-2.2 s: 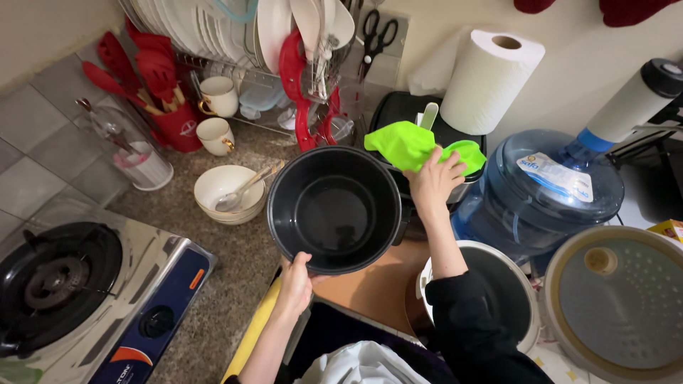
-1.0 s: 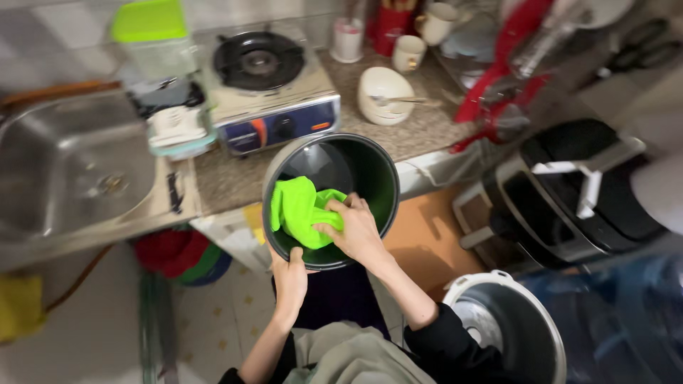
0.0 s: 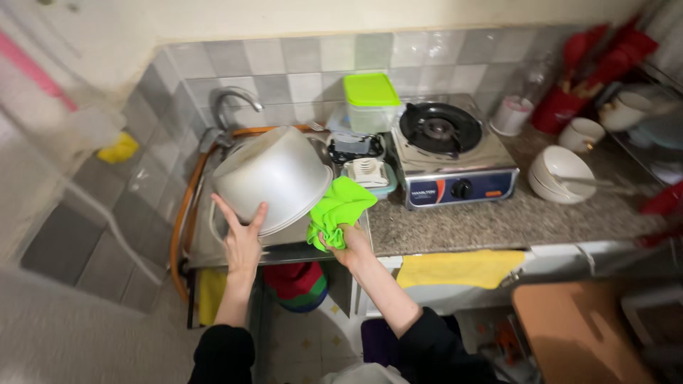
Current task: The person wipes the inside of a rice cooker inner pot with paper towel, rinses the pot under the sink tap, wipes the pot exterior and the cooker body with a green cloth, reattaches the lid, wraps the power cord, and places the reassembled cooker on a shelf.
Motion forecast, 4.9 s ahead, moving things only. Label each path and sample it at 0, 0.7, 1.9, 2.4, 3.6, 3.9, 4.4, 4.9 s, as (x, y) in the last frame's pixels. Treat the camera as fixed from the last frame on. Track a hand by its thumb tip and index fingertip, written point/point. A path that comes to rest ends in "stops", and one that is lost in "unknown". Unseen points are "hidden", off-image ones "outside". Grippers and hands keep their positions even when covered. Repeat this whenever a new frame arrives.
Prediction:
rice cooker inner pot: (273, 179) (503, 299) (568, 329) (555, 339) (552, 317) (567, 304) (561, 298) (577, 315)
bright green cloth: (339, 210) (525, 283) (546, 288) (544, 320) (571, 293) (510, 302) (559, 319) (516, 303)
left hand: (249, 227)/(264, 197) (460, 325)/(450, 269) (505, 315)/(527, 266) (491, 312)/(517, 271) (499, 290)/(543, 264) (510, 292)/(556, 267) (505, 281)/(548, 253) (527, 300)/(563, 278)
right hand: (335, 220)/(339, 206) (521, 271)/(513, 259) (554, 289)/(553, 287) (550, 311)/(551, 311) (563, 320)/(562, 310) (493, 300)/(492, 285) (576, 382)/(560, 358) (482, 312)/(483, 297)

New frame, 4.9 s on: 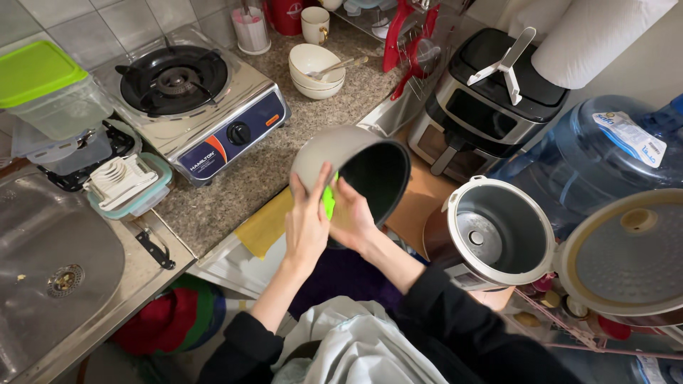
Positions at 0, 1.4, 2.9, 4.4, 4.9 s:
rice cooker inner pot: (353, 181) (368, 201) (352, 201) (340, 203) (336, 180)
bright green cloth: (330, 197) (327, 214) (319, 207) (330, 248) (384, 169)
left hand: (321, 195)/(327, 160) (312, 204)/(313, 177) (306, 206)/(305, 171) (292, 199)/(297, 161) (297, 208)/(280, 183)
right hand: (311, 224)/(307, 211) (349, 231)/(343, 228) (319, 179)/(306, 186) (323, 255)/(311, 235) (369, 188)/(378, 165)

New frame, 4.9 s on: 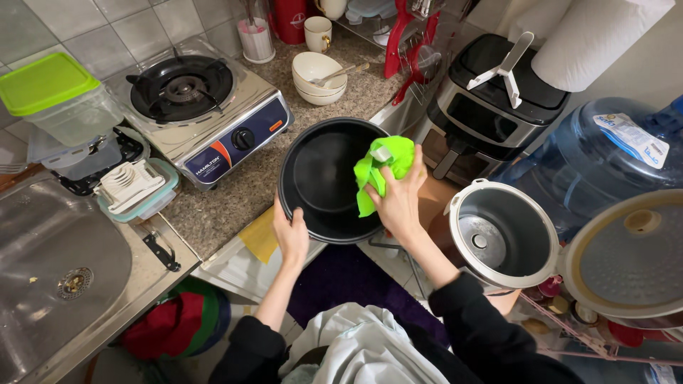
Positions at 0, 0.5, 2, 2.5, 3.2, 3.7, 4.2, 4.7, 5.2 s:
rice cooker inner pot: (337, 181) (357, 213) (346, 197) (352, 189) (352, 212) (352, 192) (348, 200) (352, 203) (363, 154)
bright green cloth: (384, 171) (348, 177) (356, 178) (340, 216) (376, 144) (350, 180) (326, 220) (363, 187) (376, 185)
left hand: (298, 209)/(282, 185) (318, 206)/(299, 177) (316, 210)/(337, 179) (335, 207)/(350, 182) (317, 211)/(321, 174) (321, 217)/(321, 181) (316, 210)/(324, 178) (326, 202)/(342, 174) (341, 192)/(353, 174)
right hand: (369, 189)/(378, 166) (376, 185)/(354, 178) (372, 184)/(367, 172) (334, 198)/(318, 193) (372, 162)/(366, 146) (355, 192)/(364, 171) (313, 228)/(307, 211) (371, 203)/(357, 187) (398, 176)/(368, 165)

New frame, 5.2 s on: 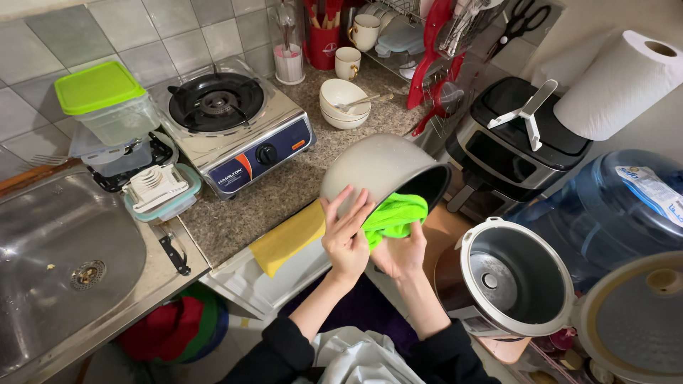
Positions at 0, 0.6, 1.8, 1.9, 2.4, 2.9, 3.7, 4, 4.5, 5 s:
rice cooker inner pot: (384, 186) (380, 193) (384, 200) (380, 214) (366, 226) (358, 196) (357, 221) (361, 230) (344, 225) (338, 214)
bright green cloth: (394, 217) (440, 204) (371, 240) (380, 207) (437, 198) (375, 240) (434, 240) (422, 196) (409, 226) (379, 247)
left hand: (360, 220)/(374, 204) (376, 251)/(356, 218) (352, 228)/(352, 249) (354, 232)/(349, 253) (299, 226)/(316, 222) (333, 222)/(342, 225) (294, 226)/(313, 217) (304, 224)/(325, 226) (291, 216)/(312, 213) (283, 209)/(301, 206)
right hand: (416, 211)/(388, 196) (436, 196)/(424, 188) (351, 271)/(351, 240) (359, 247)/(367, 213) (428, 195)/(407, 191) (353, 260)/(356, 238) (429, 232)/(416, 218) (411, 197)/(412, 190) (388, 258)/(390, 219) (378, 299)/(373, 284)

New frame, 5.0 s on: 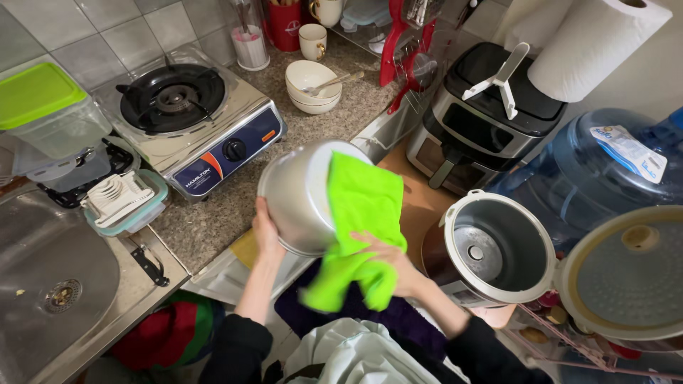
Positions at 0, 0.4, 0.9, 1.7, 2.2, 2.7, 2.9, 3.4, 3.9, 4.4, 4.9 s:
rice cooker inner pot: (318, 198) (328, 192) (342, 182) (341, 193) (344, 189) (356, 225) (353, 223) (335, 224) (330, 212) (331, 210) (365, 218)
bright green cloth: (361, 229) (362, 226) (339, 214) (402, 207) (391, 218) (447, 179) (427, 207) (415, 208) (386, 205) (370, 198) (321, 192)
left hand: (259, 199)/(279, 195) (284, 185)/(309, 176) (321, 203)/(320, 187) (289, 194)/(309, 179) (349, 249)/(347, 237) (295, 215)/(314, 226) (282, 213)/(309, 205) (300, 216)/(315, 209) (339, 251)/(355, 226) (296, 243)/(278, 201) (316, 235)/(311, 196)
right hand: (363, 280)/(357, 266) (357, 260)/(353, 235) (311, 224)/(316, 192) (395, 201)/(372, 194) (408, 206)/(383, 200) (455, 188)/(447, 184) (417, 214)/(408, 208) (405, 207)/(393, 199) (376, 200)/(372, 192) (387, 191)/(382, 181) (320, 215)/(319, 206)

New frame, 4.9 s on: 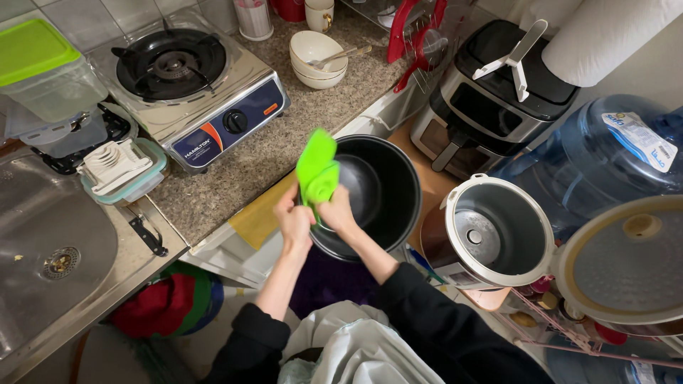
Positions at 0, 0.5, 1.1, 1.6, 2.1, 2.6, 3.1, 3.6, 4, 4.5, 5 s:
rice cooker inner pot: (363, 197) (344, 186) (336, 209) (343, 209) (348, 205) (331, 216) (345, 202) (327, 176) (365, 176) (423, 203) (489, 211)
bright green cloth: (318, 171) (345, 180) (349, 206) (334, 213) (333, 181) (328, 270) (359, 186) (412, 172) (369, 218) (365, 193) hidden
left hand: (312, 214)/(308, 174) (297, 210)/(285, 168) (287, 200)/(298, 161) (294, 209)/(296, 170) (308, 210)/(308, 174) (288, 197)/(307, 165) (306, 196)/(325, 161) (282, 199)/(268, 158) (316, 202)/(331, 185) (359, 225)/(365, 233) (427, 211)/(429, 164)
right hand: (316, 193)/(316, 185) (354, 163)/(348, 156) (349, 212)/(350, 209) (333, 197)/(341, 158) (340, 171)/(356, 162) (331, 273)/(316, 256) (359, 213)/(348, 192) (422, 178)/(417, 158) (355, 238)/(361, 219) (442, 187)/(451, 175) (468, 239)/(460, 227)

